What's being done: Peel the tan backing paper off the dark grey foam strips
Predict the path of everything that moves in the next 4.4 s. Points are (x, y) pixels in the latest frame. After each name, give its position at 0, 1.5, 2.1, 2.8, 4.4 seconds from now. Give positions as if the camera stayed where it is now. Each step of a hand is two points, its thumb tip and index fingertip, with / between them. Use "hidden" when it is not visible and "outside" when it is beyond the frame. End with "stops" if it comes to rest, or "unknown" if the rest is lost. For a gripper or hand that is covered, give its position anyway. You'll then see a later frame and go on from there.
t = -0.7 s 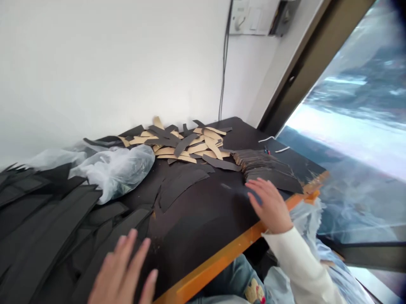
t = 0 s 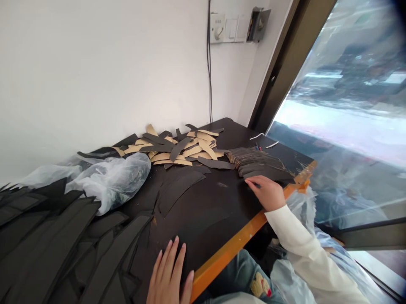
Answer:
dark grey foam strip: (266, 173) (225, 264) (223, 262) (220, 259) outside
left hand: (188, 270)/(189, 244) (199, 270)/(203, 258) (198, 266)/(202, 254) (198, 264)/(203, 251) outside
right hand: (248, 178)/(247, 180) (206, 262)/(203, 264) (206, 258)/(202, 261) (206, 255)/(203, 257) outside

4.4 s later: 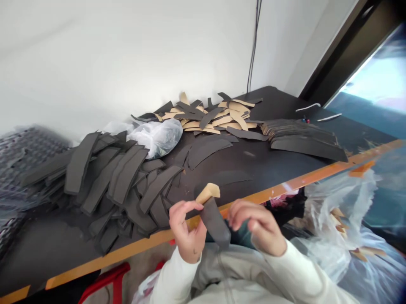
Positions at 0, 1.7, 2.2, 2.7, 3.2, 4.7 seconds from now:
dark grey foam strip: (214, 222) (227, 195) (221, 182) (217, 180) stops
left hand: (200, 213)/(187, 205) (210, 206)/(216, 202) (194, 181)/(202, 184) (205, 183)/(197, 180) (206, 178)/(206, 181) (206, 179)/(207, 181)
right hand: (253, 223)/(238, 231) (246, 198)/(246, 187) (244, 180)/(242, 171) (230, 171)/(228, 164) (226, 171)/(228, 171) (226, 173)/(223, 175)

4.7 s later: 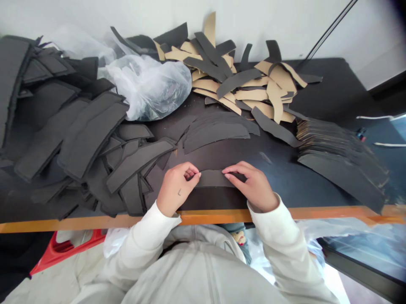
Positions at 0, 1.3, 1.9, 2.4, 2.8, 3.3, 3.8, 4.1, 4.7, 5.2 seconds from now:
dark grey foam strip: (213, 178) (205, 180) (206, 180) (218, 179) (227, 179) (223, 180) (223, 180) (222, 180) (215, 179) (197, 242)
left hand: (200, 174)/(200, 176) (185, 180)/(180, 189) (187, 182)/(176, 191) (218, 207)/(212, 173) (220, 206)/(214, 172) (242, 214)/(236, 176) (243, 212)/(240, 178) (240, 211)/(244, 183) (203, 197)/(200, 169) (165, 234)/(181, 221)
right hand: (227, 173)/(223, 173) (227, 175)/(218, 172) (227, 174)/(218, 172) (230, 171)/(226, 160) (254, 173)/(255, 178) (249, 177)/(250, 185) (248, 178)/(249, 186) (251, 182)/(263, 194) (227, 202)/(233, 177) (274, 199)/(276, 178)

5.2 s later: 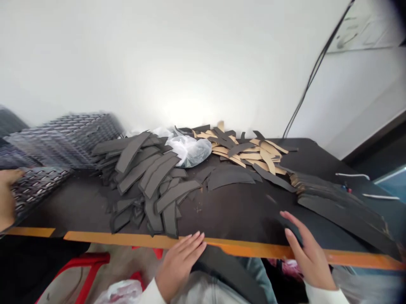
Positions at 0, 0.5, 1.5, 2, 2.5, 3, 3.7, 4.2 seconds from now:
black curved foam base piece: hidden (142, 197) (249, 203) (238, 215) stops
dark grey foam strip: (346, 221) (346, 221) (346, 216) (349, 218) (294, 244) (274, 242) (267, 228) (268, 221)
dark grey foam strip: hidden hidden hidden hidden (310, 252) (287, 248) (273, 221) (281, 231)
left hand: (194, 256)/(209, 242) (151, 189)/(149, 173) (228, 244)/(236, 213) (228, 244)/(236, 218) (226, 236)/(232, 226) (253, 241)/(255, 231) (245, 211)/(245, 217) (251, 240)/(242, 239)
right hand: (286, 230)/(283, 213) (272, 229)/(271, 220) (312, 220)/(312, 205) (329, 226)/(335, 211) (293, 254)/(288, 238) (287, 254)/(278, 245) (284, 239)/(275, 233) (248, 247)/(247, 242)

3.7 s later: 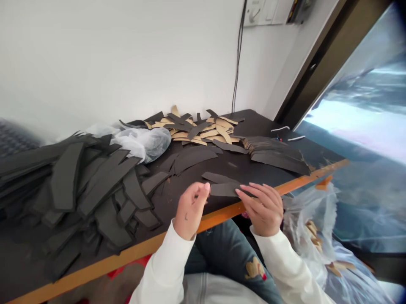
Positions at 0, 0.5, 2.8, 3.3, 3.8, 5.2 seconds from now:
dark grey foam strip: (230, 190) (228, 184) (210, 248) (187, 214) (199, 211) (197, 205)
dark grey foam strip: (232, 181) (238, 187) (238, 187) (232, 181) (258, 173) (258, 173)
left hand: (208, 182)/(210, 189) (218, 207)/(212, 210) (204, 263)/(200, 263) (186, 244)/(194, 234) (196, 239)/(204, 238) (181, 210)/(183, 210)
right hand: (245, 193)/(237, 191) (218, 214)/(216, 210) (329, 211)/(332, 216) (234, 230)/(226, 206) unknown

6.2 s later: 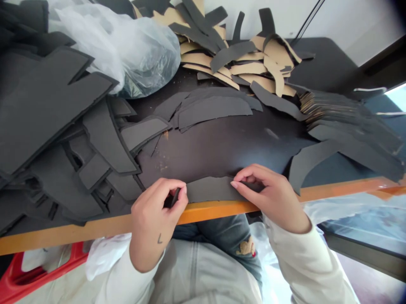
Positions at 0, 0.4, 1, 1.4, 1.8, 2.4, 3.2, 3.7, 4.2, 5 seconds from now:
dark grey foam strip: (210, 189) (210, 188) (210, 189) (209, 190) (209, 188) (204, 192) (227, 191) (230, 189) (224, 188) (220, 188)
left hand: (179, 190)/(184, 193) (178, 190)/(183, 193) (180, 189)/(185, 192) (179, 190)/(185, 194) (160, 192)/(154, 188) (176, 192)/(168, 206) (234, 234)/(221, 178) (233, 229)/(241, 193) (241, 226)/(254, 199) (233, 228)/(256, 203)
right hand: (235, 180)/(236, 185) (235, 179)/(235, 184) (234, 178)/(234, 184) (240, 184)/(214, 180) (238, 183)/(213, 179) (237, 183)/(212, 179) (267, 174)/(265, 152) (260, 187)/(260, 181) (260, 191)/(262, 190) (259, 186)/(268, 191)

